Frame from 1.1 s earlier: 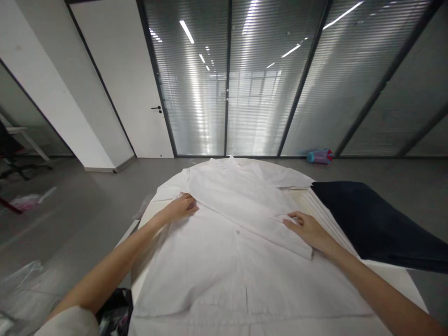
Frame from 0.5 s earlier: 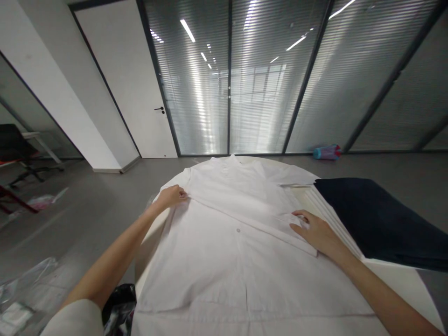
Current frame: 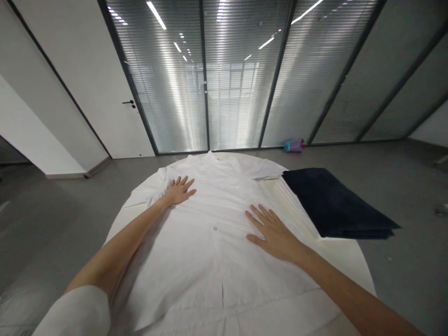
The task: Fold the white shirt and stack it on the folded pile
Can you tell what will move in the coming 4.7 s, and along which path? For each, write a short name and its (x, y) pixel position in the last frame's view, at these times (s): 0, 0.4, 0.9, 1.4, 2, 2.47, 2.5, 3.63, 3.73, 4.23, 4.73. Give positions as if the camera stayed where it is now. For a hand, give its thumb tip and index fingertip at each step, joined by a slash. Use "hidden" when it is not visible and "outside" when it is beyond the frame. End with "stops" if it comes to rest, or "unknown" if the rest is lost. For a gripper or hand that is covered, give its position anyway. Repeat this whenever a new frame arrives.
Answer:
white long-sleeved shirt: (216, 229) (216, 229) (211, 236) (213, 248) (215, 242) (215, 246) (216, 246) (216, 221) (216, 221) (216, 220) hidden
left hand: (195, 191)/(194, 181) (209, 243)/(219, 230) (158, 311)/(172, 295) outside/(162, 325) outside/(233, 317) (219, 330)/(224, 326) (218, 323)/(223, 319) (220, 265)/(230, 249) (218, 258)/(227, 247) (211, 230)/(213, 235) (210, 235)/(215, 237)
right hand: (247, 236)/(245, 213) (245, 243)/(238, 221) (211, 318)/(212, 301) (234, 320)/(230, 298) (238, 297)/(234, 297) (233, 314)/(228, 311) (233, 312)/(227, 310) unknown

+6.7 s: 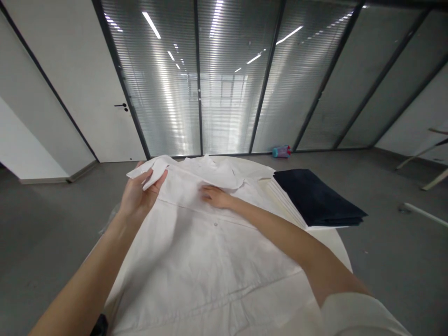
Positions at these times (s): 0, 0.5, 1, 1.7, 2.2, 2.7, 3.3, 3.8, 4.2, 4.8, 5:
white long-sleeved shirt: (214, 219) (213, 218) (214, 220) (215, 221) (214, 224) (213, 225) (212, 226) (212, 225) (213, 225) (212, 227) (213, 229)
left hand: (154, 172)/(147, 163) (155, 235)/(145, 217) (167, 256)/(158, 232) (201, 227)/(205, 211) (196, 180)/(194, 179) unknown

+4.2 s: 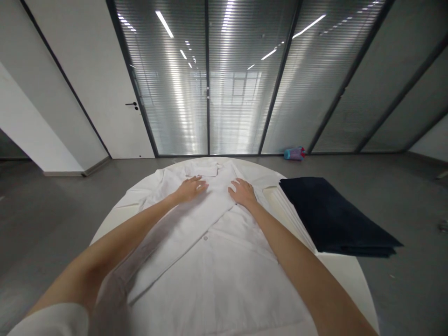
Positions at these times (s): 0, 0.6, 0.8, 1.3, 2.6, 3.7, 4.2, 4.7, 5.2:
white long-sleeved shirt: (208, 233) (208, 234) (209, 237) (209, 235) (194, 234) (187, 243) (191, 242) (184, 239) (179, 244)
left hand: (205, 185)/(206, 182) (187, 167)/(187, 166) (190, 171)/(189, 169) (273, 235)/(285, 239) (227, 281)/(221, 282) outside/(176, 324) outside/(260, 289) outside outside
right hand: (230, 188)/(231, 182) (213, 173)/(213, 168) (211, 174)/(213, 170) (241, 162)/(240, 164) (228, 171)/(235, 176) (200, 171)/(205, 172) (195, 174)/(204, 167) (187, 172)/(187, 166) outside/(78, 335)

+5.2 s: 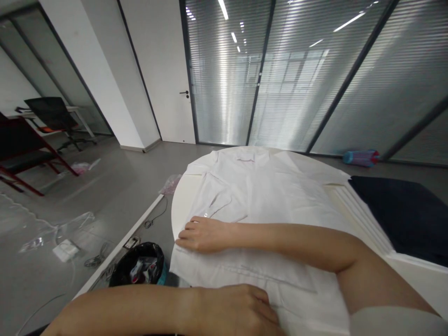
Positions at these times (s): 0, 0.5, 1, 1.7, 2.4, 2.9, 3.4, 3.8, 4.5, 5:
white long-sleeved shirt: (234, 213) (254, 213) (258, 216) (264, 212) (261, 210) (263, 209) (264, 208) (263, 209) (269, 212) (267, 214)
left hand: outside (215, 160)/(216, 161) (225, 155)/(222, 156) (252, 158)/(254, 153) (254, 158)/(255, 157) (266, 169)/(260, 177) (268, 163)/(266, 164) (256, 156)/(255, 154) (276, 179)/(277, 174) (222, 241)/(253, 242)
right hand: (187, 245)/(182, 243) (209, 237)/(219, 240) (248, 245)/(259, 257) (261, 262)/(273, 269) (260, 272)/(270, 271) (272, 278)/(254, 241) (270, 278)/(254, 242) (267, 272)/(253, 242) (275, 285)/(256, 241) (311, 255)/(292, 248)

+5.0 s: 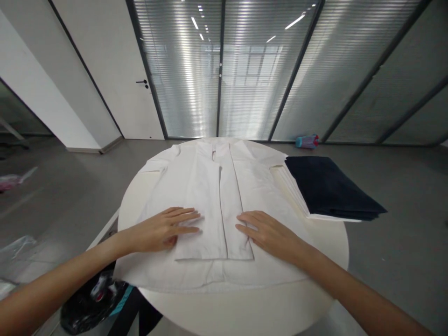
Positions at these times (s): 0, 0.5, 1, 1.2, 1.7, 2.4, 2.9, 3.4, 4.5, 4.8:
white long-sleeved shirt: (214, 201) (215, 187) (214, 181) (214, 180) (214, 180) (216, 179) (215, 178) (213, 180) (212, 180) (213, 185)
right hand: (252, 229)/(237, 227) (241, 206)/(236, 212) (238, 185)/(235, 190) (239, 183)/(236, 177) (214, 193)/(216, 180) (233, 177)/(232, 176) (229, 177)/(228, 171) unknown

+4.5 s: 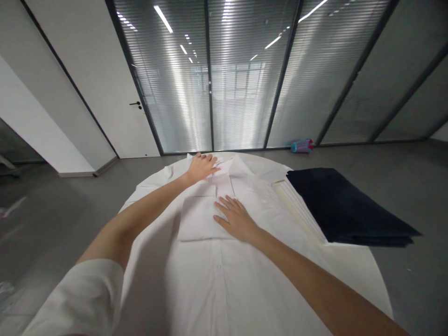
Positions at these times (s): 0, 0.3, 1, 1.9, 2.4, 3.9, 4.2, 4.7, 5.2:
white long-sleeved shirt: (209, 203) (210, 209) (213, 208) (213, 206) (213, 209) (208, 222) (206, 228) (208, 221) (209, 223)
left hand: (218, 169)/(213, 162) (216, 193)/(214, 185) (197, 197)/(199, 198) (207, 182)/(207, 183) (216, 204)/(219, 193) (224, 255)/(219, 240) (200, 265)/(205, 262) (177, 210)/(185, 196) (183, 208)/(195, 206)
right hand: (214, 217)/(215, 204) (214, 217)/(214, 204) (226, 198)/(224, 196) (218, 183)/(215, 178) (213, 178)/(214, 175) (221, 228)/(213, 224) (213, 243)/(209, 232) (211, 221)/(206, 207) (213, 232)/(207, 212)

